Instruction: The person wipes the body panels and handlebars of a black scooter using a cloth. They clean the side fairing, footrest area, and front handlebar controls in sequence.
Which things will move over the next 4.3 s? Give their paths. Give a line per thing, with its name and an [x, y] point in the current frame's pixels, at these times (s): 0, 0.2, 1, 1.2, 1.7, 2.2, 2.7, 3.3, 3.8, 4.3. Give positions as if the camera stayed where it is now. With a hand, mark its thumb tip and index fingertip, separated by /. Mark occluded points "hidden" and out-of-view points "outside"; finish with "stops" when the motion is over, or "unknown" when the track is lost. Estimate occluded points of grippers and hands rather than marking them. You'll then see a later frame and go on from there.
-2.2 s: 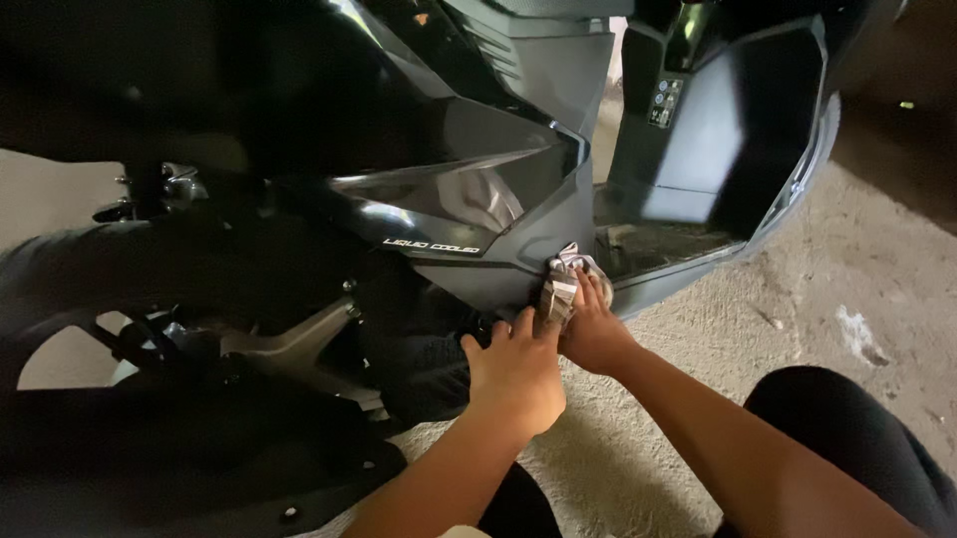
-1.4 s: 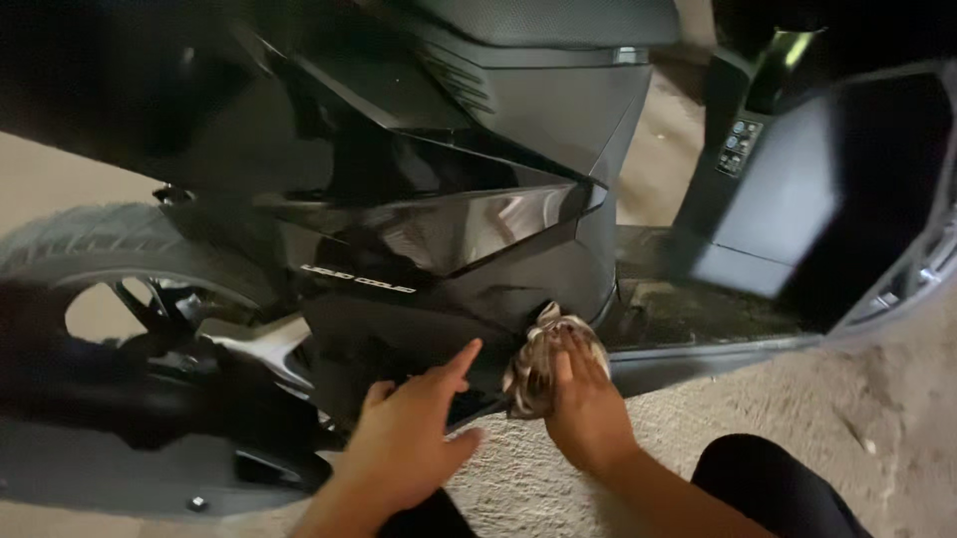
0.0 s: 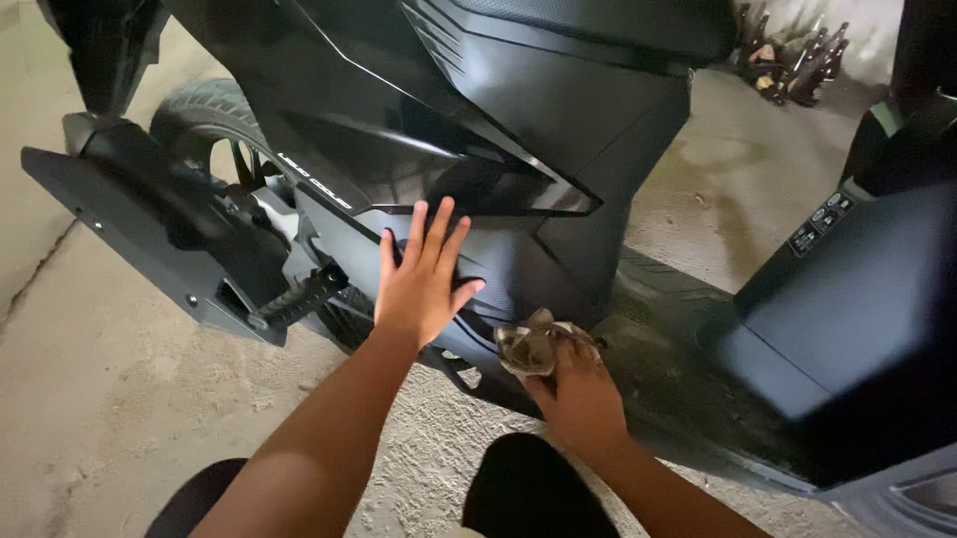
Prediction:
striped beige cloth: [541, 345] [534, 362] [518, 304] [532, 324] [546, 188] [535, 126] [652, 98] [565, 297] [636, 275] [599, 298]
left hand: [480, 285]/[460, 219] [483, 286]/[462, 219] [464, 255]/[441, 194] [459, 223]/[431, 164] [472, 183]/[434, 130] [473, 197]/[444, 148] [474, 194]/[445, 142] [472, 196]/[440, 143] [602, 248]/[601, 239] [602, 249]/[606, 249]
right hand: [529, 376]/[557, 336] [544, 392]/[553, 343] [464, 363]/[464, 302] [498, 375]/[484, 313] [514, 246]/[507, 179] [489, 189]/[485, 114] [616, 117]/[677, 68] [553, 300]/[576, 277] [708, 231]/[658, 221] [709, 273]/[702, 274]

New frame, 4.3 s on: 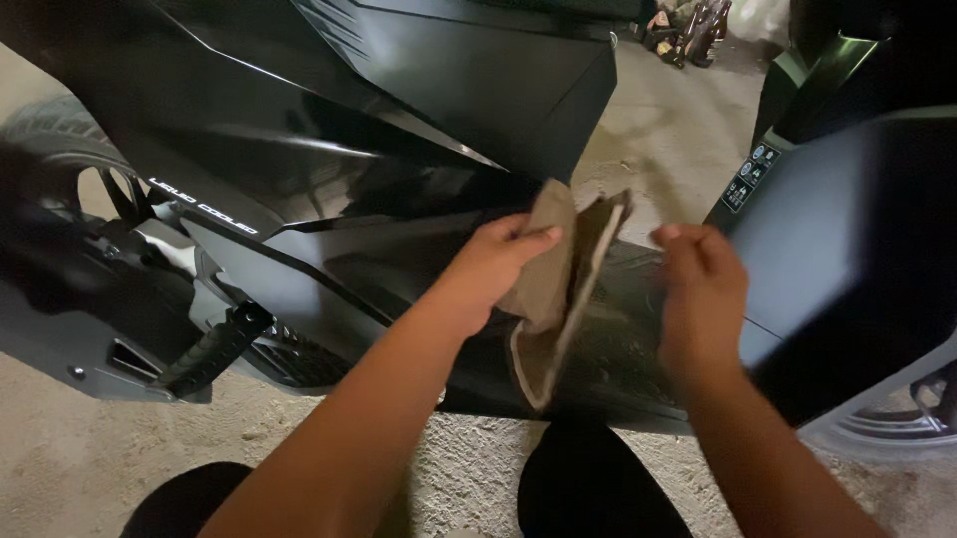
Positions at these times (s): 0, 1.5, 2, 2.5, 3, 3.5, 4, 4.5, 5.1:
striped beige cloth: [561, 284] [605, 98] [612, 65] [526, 256] [588, 251] [493, 336] [577, 287] [433, 306] [519, 330]
left hand: [556, 232]/[558, 231] [459, 217]/[390, 120] [464, 208]/[400, 128] [464, 202]/[427, 141] [451, 211]/[418, 142] [450, 222]/[421, 151] [461, 223]/[436, 154] [457, 192]/[423, 144] [459, 193]/[426, 145]
right hand: [664, 239]/[656, 241] [593, 93]/[630, 68] [589, 62]/[624, 18] [475, 286]/[492, 241] [588, 222]/[593, 242] [499, 369]/[490, 350] [557, 293]/[599, 257] [436, 334]/[399, 299] [511, 368]/[493, 345]

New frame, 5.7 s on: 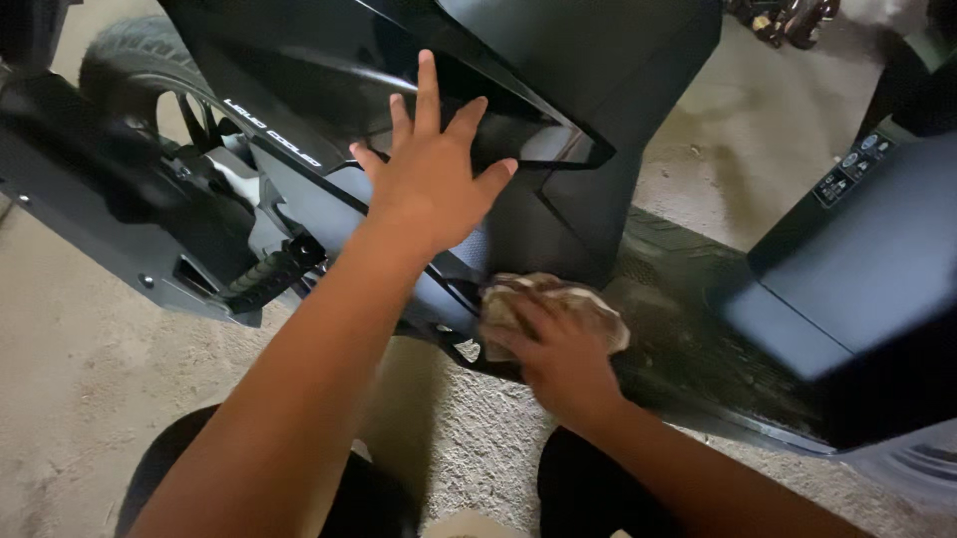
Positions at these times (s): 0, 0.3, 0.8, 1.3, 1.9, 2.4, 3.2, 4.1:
striped beige cloth: [553, 311] [543, 309] [439, 312] [448, 292] [526, 311] [564, 210] [561, 248] [816, 356]
left hand: [511, 168]/[478, 100] [433, 87]/[405, 60] [404, 73]/[374, 45] [437, 154]/[391, 72] [519, 273]/[536, 231] [532, 256]/[543, 188] [536, 249]/[551, 204] [591, 286]/[609, 264]
right hand: [525, 363]/[485, 326] [536, 362]/[464, 335] [436, 339]/[413, 290] [475, 313]/[427, 275] [478, 361]/[472, 318] [578, 244]/[579, 198] [598, 289]/[573, 249] [817, 378]/[804, 344]

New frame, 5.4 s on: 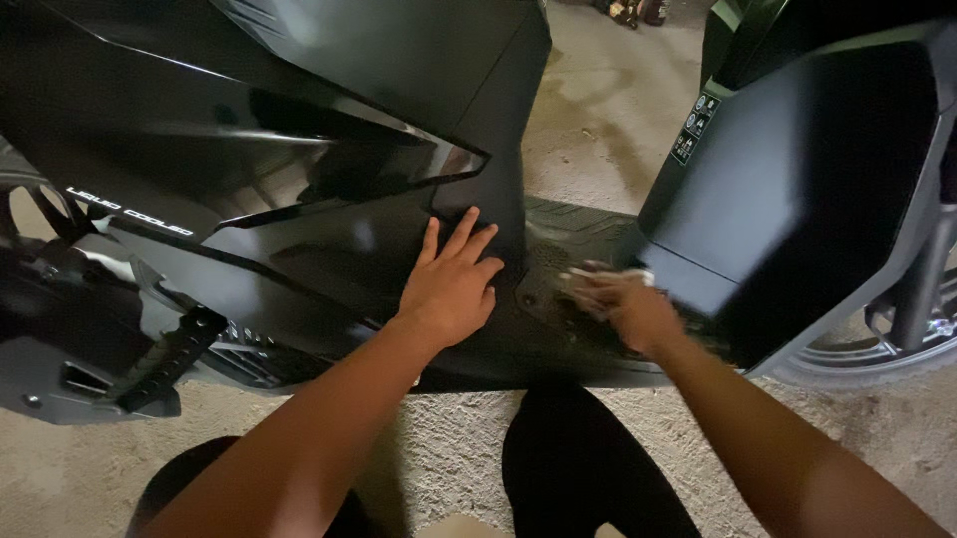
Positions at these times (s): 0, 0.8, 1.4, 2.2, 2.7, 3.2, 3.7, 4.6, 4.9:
striped beige cloth: [606, 288] [560, 317] [527, 297] [687, 329] [720, 304] [660, 316] [669, 311] [639, 348] [647, 361]
left hand: [491, 291]/[497, 266] [496, 296]/[501, 271] [492, 293]/[502, 270] [495, 296]/[502, 275] [519, 310]/[523, 282] [553, 383]/[540, 305] [554, 380]/[537, 302] [561, 309]/[540, 267] [573, 317]/[558, 266]
right hand: [601, 304]/[574, 289] [531, 354]/[517, 318] [547, 322]/[541, 302] [691, 331]/[698, 358] [721, 315]/[706, 297] [636, 328]/[623, 309] [699, 332]/[689, 331] [673, 301]/[672, 290] [619, 326]/[618, 301]

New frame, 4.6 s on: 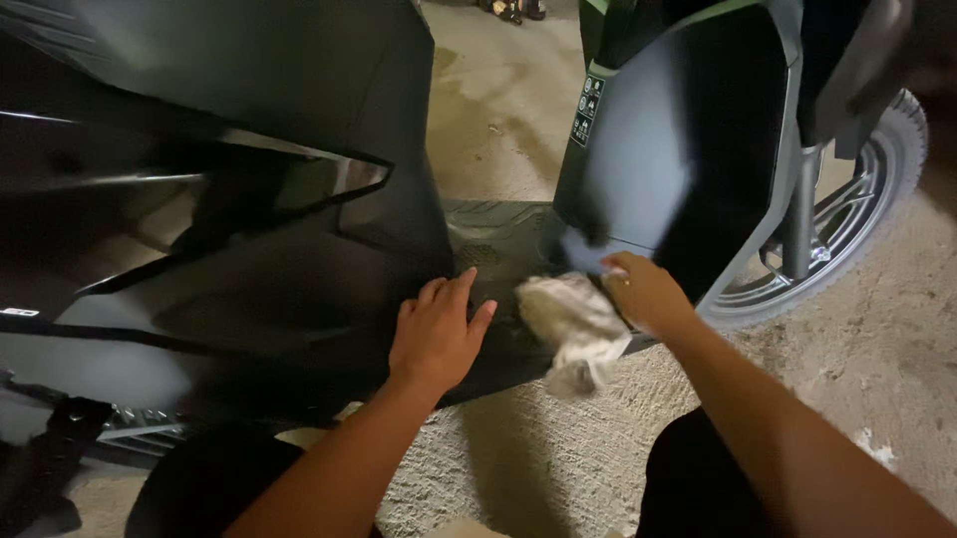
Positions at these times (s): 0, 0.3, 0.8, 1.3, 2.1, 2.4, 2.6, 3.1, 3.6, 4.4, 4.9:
striped beige cloth: [574, 326] [583, 336] [548, 305] [444, 462] [486, 342] [488, 353] [501, 335] [620, 367] [477, 299] [592, 285] [551, 269]
left hand: [492, 304]/[465, 268] [503, 309]/[480, 263] [418, 255]/[416, 239] [386, 229]/[393, 220] [419, 260]/[415, 236] [429, 268]/[416, 234] [433, 269]/[417, 232] [434, 265]/[424, 237] [438, 271]/[436, 250] [481, 313]/[465, 278] [483, 317]/[461, 281]
right hand: [594, 275]/[593, 265] [551, 309]/[546, 286] [541, 280]/[529, 293] [468, 429]/[444, 431] [471, 320]/[444, 294] [462, 333]/[441, 306] [473, 307]/[467, 302] [594, 333]/[571, 324] [494, 313]/[477, 302] [571, 253]/[562, 224] [579, 284]/[564, 276]

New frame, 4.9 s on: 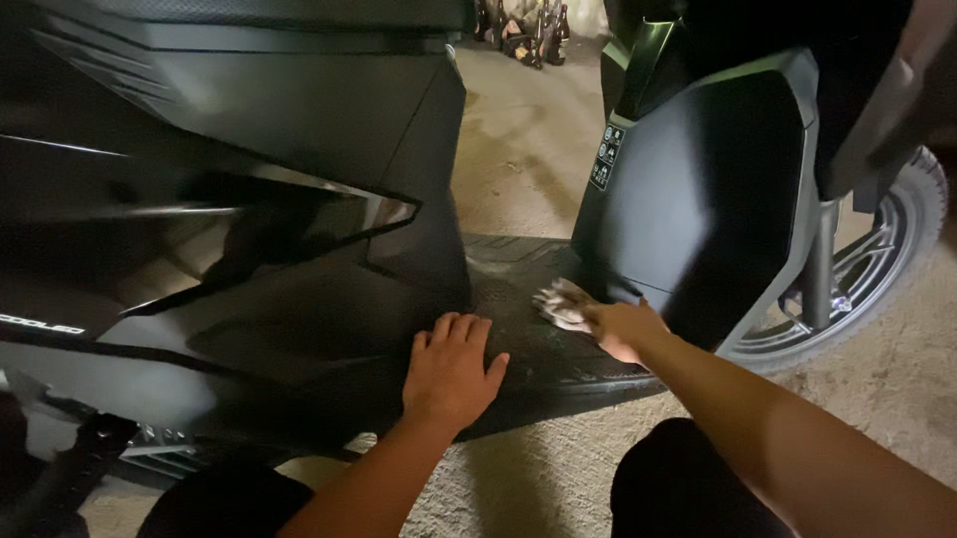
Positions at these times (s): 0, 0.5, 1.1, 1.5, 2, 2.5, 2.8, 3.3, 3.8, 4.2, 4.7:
striped beige cloth: [568, 306] [609, 312] [688, 396] [651, 285] [621, 265] [673, 246] [729, 365] [742, 172] [734, 174] [728, 172] [618, 51]
left hand: [503, 355]/[482, 318] [501, 354]/[485, 319] [500, 356]/[487, 322] [504, 345]/[485, 311] [505, 348]/[486, 317] [504, 350]/[483, 316] [504, 346]/[477, 310] [528, 326]/[498, 323] [710, 211]/[687, 214] [720, 115]/[704, 142] [604, 22]/[589, 18]
right hand: [598, 323]/[581, 313] [640, 336]/[633, 331] [659, 360]/[651, 354] [675, 265]/[676, 236] [644, 313]/[626, 280] [714, 278]/[659, 231] [750, 337]/[698, 327] [768, 155]/[734, 118] [755, 170]/[735, 127] [738, 180]/[733, 111] [714, 157]/[753, 69]

